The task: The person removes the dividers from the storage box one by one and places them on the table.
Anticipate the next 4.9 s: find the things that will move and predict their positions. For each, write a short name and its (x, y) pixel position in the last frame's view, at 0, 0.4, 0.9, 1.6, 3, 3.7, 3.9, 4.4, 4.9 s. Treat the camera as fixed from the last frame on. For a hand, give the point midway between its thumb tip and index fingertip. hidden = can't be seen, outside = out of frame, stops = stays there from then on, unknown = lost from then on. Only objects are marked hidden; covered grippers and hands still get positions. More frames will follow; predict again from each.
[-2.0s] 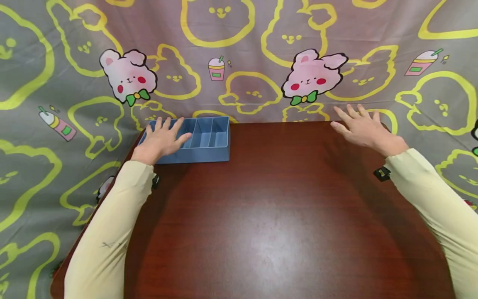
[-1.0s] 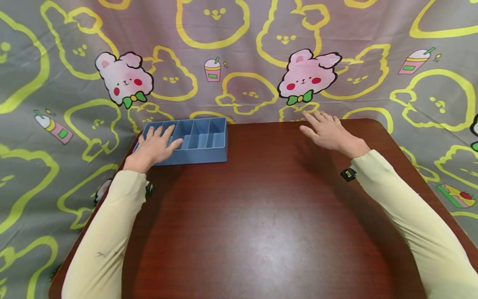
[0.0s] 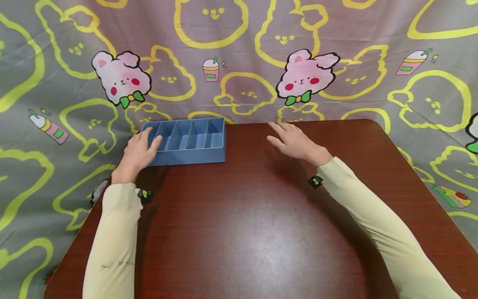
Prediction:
blue plastic divider: (158, 133) (158, 133) (158, 133) (156, 137) (156, 138) (157, 142) stops
left hand: (154, 131) (147, 134) (138, 134) (132, 137) (131, 140) (136, 146) (137, 147) stops
right hand: (269, 131) (257, 137) (243, 142) (230, 141) (221, 146) (224, 143) (225, 143) (226, 141) (229, 139)

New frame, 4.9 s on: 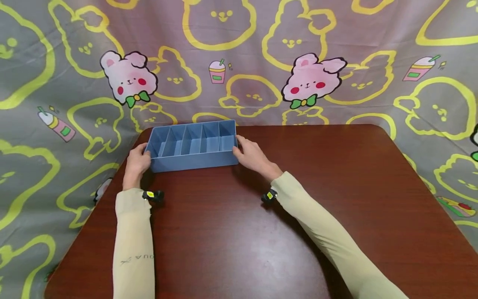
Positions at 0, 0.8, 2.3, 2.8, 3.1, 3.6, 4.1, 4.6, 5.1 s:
blue storage box: (193, 146) (196, 147) (205, 147) (207, 148) (209, 147) (211, 147) (213, 148) (214, 147) (217, 147)
blue plastic divider: (166, 143) (169, 143) (179, 143) (181, 143) (182, 142) (184, 143) (186, 143) (188, 142) (191, 142)
left hand: (145, 146) (149, 146) (160, 146) (162, 146) (163, 145) (164, 146) (166, 145) (168, 145) (170, 145)
right hand: (234, 141) (237, 139) (248, 137) (250, 137) (251, 138) (253, 138) (255, 139) (257, 138) (259, 139)

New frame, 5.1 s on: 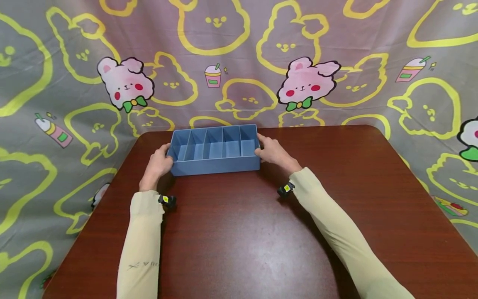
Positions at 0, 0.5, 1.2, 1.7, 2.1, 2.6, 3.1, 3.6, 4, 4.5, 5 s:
blue storage box: (214, 150) (217, 150) (221, 150) (224, 151) (225, 150) (227, 150) (230, 150) (233, 150) (236, 149) (238, 149) (241, 149)
blue plastic divider: (187, 145) (191, 145) (194, 145) (197, 145) (198, 145) (201, 145) (204, 145) (206, 144) (209, 144) (212, 144) (214, 143)
left hand: (167, 149) (171, 149) (174, 148) (177, 148) (179, 148) (182, 148) (184, 147) (187, 147) (189, 146) (193, 146) (196, 145)
right hand: (256, 141) (259, 142) (263, 142) (266, 142) (268, 141) (270, 141) (272, 141) (276, 141) (279, 141) (282, 141) (285, 141)

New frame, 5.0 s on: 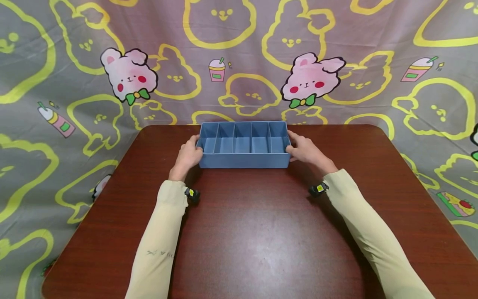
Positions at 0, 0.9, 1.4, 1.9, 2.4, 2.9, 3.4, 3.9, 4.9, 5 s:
blue storage box: (243, 145) (250, 145) (253, 144) (259, 144) (262, 144) (265, 144) stops
blue plastic divider: (217, 139) (224, 138) (226, 138) (232, 138) (235, 138) (238, 138) stops
left hand: (198, 140) (205, 140) (208, 139) (214, 139) (217, 139) (220, 140) (221, 140) (221, 140) (225, 136) (227, 136)
right hand: (287, 138) (294, 139) (297, 139) (303, 138) (306, 138) (308, 139) (307, 138) (310, 137) stops

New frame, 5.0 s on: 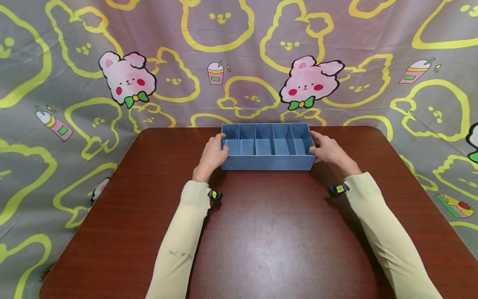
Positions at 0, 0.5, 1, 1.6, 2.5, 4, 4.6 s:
left hand: (225, 139) (230, 137) (238, 133) (241, 131) (239, 136) (239, 140) (238, 136)

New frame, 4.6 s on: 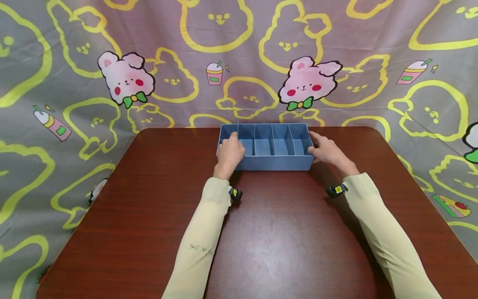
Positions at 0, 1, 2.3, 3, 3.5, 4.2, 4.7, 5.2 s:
blue plastic divider: (238, 135) (237, 127) (253, 125) (266, 140) (271, 142) (276, 147) (283, 156) (285, 164)
left hand: (237, 136) (237, 129) (246, 122) (261, 131) (263, 132) (270, 138) (279, 146) (283, 154)

